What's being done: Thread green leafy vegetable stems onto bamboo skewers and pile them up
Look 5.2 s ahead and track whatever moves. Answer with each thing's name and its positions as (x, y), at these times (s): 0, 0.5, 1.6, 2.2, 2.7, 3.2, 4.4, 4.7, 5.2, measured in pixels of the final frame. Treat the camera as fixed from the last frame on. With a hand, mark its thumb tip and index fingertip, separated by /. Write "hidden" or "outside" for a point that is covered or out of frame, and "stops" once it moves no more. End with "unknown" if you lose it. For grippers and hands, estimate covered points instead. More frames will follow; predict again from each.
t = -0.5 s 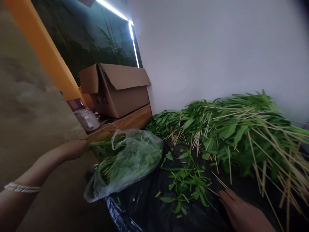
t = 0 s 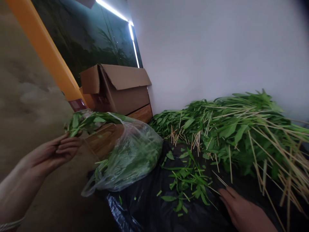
bunch of leafy green stems: (89, 121) (59, 90) (189, 147) stops
black plastic sheet: (193, 213) (193, 213) (193, 213) (228, 196) (241, 220) outside (225, 206) (224, 205) (223, 205)
bamboo skewer: (221, 180) (221, 180) (221, 180) (221, 180) (221, 180) (221, 180) (221, 180) (221, 180) (268, 209)
left hand: (70, 133)/(61, 137) (90, 114)/(94, 114) (223, 177)/(224, 179) outside outside (238, 197)/(239, 200) outside outside outside
right hand: (229, 201)/(220, 200) (231, 200)/(220, 198) (253, 194)/(238, 183) (267, 184)/(258, 179) outside outside outside outside outside

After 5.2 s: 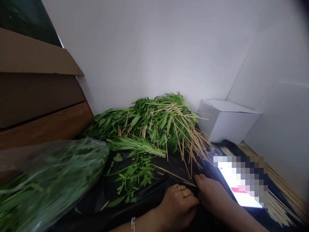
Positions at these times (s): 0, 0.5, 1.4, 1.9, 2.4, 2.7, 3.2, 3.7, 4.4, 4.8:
black plastic sheet: (163, 187) (185, 215) (161, 186) (172, 196) (151, 187) stops
bamboo skewer: (178, 177) (191, 159) (170, 149) (161, 152) (149, 143) stops
small bundle of green stems: hidden hidden hidden hidden (148, 148) (145, 137) (137, 136) (132, 150) (139, 150) (139, 152)
left hand: (196, 206)/(198, 207) (197, 188)/(202, 187) (197, 216)/(196, 195) (173, 198)/(174, 185) (160, 177)/(164, 180) (154, 167)/(159, 177) (149, 161)/(148, 159) (149, 162)/(150, 164) (120, 148)/(120, 147) (129, 151)/(132, 147)
right hand: (205, 187)/(197, 186) (214, 176)/(209, 176) (185, 162)/(185, 165) (176, 163)/(176, 166) (164, 154)/(162, 157) (162, 150)/(161, 153) (151, 159)/(151, 162) (150, 160)/(150, 164) (161, 150)/(163, 150) (161, 150)/(162, 150)

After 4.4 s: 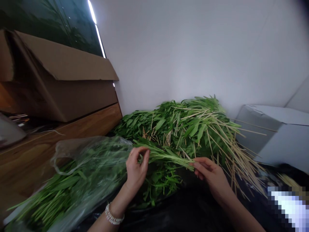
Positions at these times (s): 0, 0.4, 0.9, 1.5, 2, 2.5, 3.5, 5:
small bundle of green stems: (167, 157) (166, 159) (168, 161) (168, 161) (168, 161) (168, 162) (168, 165) (166, 168)
left hand: (149, 152)/(149, 151) (156, 157)/(160, 153) (154, 156)/(158, 152) (159, 159)/(161, 156) (161, 160)/(163, 158) (148, 155)/(150, 158) (163, 166)/(164, 165) (157, 162)/(159, 162)
right hand: (193, 163)/(193, 161) (193, 162)/(192, 162) (194, 161)/(193, 164) (195, 160)/(194, 164) (193, 162)/(192, 167) (191, 163)/(192, 168) (191, 164)/(189, 164) (186, 168)/(185, 168)

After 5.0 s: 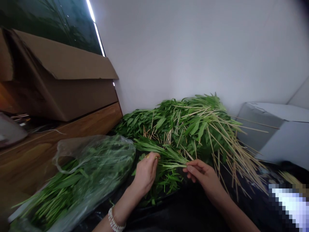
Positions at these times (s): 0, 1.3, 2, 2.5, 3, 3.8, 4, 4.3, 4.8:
small bundle of green stems: (167, 166) (166, 169) (164, 170) (165, 174) (163, 174) (166, 179) (166, 181) (166, 176) (166, 176)
left hand: (158, 160)/(160, 160) (153, 158)/(155, 161) (168, 170)/(169, 163) (164, 174)/(168, 173) (149, 154)/(152, 156) (171, 178)/(173, 174) (169, 182)/(170, 179) (163, 172)/(165, 174) (169, 173)/(173, 173)
right hand: (187, 166)/(186, 166) (183, 169)/(183, 171) (182, 171)/(180, 174) (179, 176)/(177, 179) (183, 174)/(181, 178) (181, 177)/(177, 177) (179, 178)/(177, 180) (179, 178)/(177, 181) (179, 177)/(174, 177)

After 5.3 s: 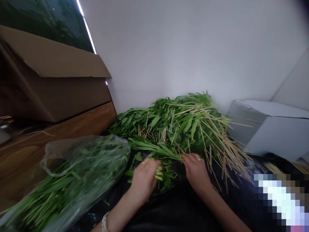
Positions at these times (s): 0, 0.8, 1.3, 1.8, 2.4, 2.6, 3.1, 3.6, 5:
small bundle of green stems: (155, 173) (167, 201) stops
leafy green stem: (167, 153) (169, 159) (164, 166) (167, 171) (168, 170) (167, 170) (162, 192) hidden hidden
leafy green stem: hidden hidden hidden hidden hidden hidden (169, 157) (167, 152) (160, 163)
left hand: (159, 169)/(162, 169) (164, 173)/(170, 173) (164, 171)/(169, 164) (165, 169)/(168, 169) (166, 170)/(170, 168) (166, 171)/(169, 170) (176, 198)/(168, 191) (164, 173)/(166, 173) (146, 157)/(148, 157)
right hand: (186, 162)/(180, 156) (189, 157)/(185, 157) (175, 168)/(173, 167) (178, 170)/(176, 173) (177, 169)/(173, 163) (177, 170)/(172, 170) (187, 166)/(186, 171) (184, 162)/(182, 163) (177, 169)/(176, 164)

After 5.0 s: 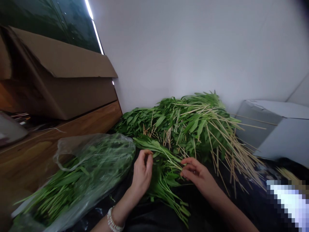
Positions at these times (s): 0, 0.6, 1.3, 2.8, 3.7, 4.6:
leafy green stem: (165, 162) (169, 171) (169, 169) (162, 168) (164, 190) hidden
leafy green stem: hidden hidden hidden hidden (169, 154) (166, 145)
left hand: (151, 156)/(153, 156) (168, 173)/(171, 170) (168, 171)/(169, 169) (148, 152)/(152, 154) (180, 191)/(182, 183) (165, 167)/(170, 156)
right hand: (182, 170)/(181, 164) (179, 174)/(176, 171) (185, 166)/(187, 168) (180, 172)/(178, 176) (188, 165)/(185, 163) (193, 159)/(191, 159)

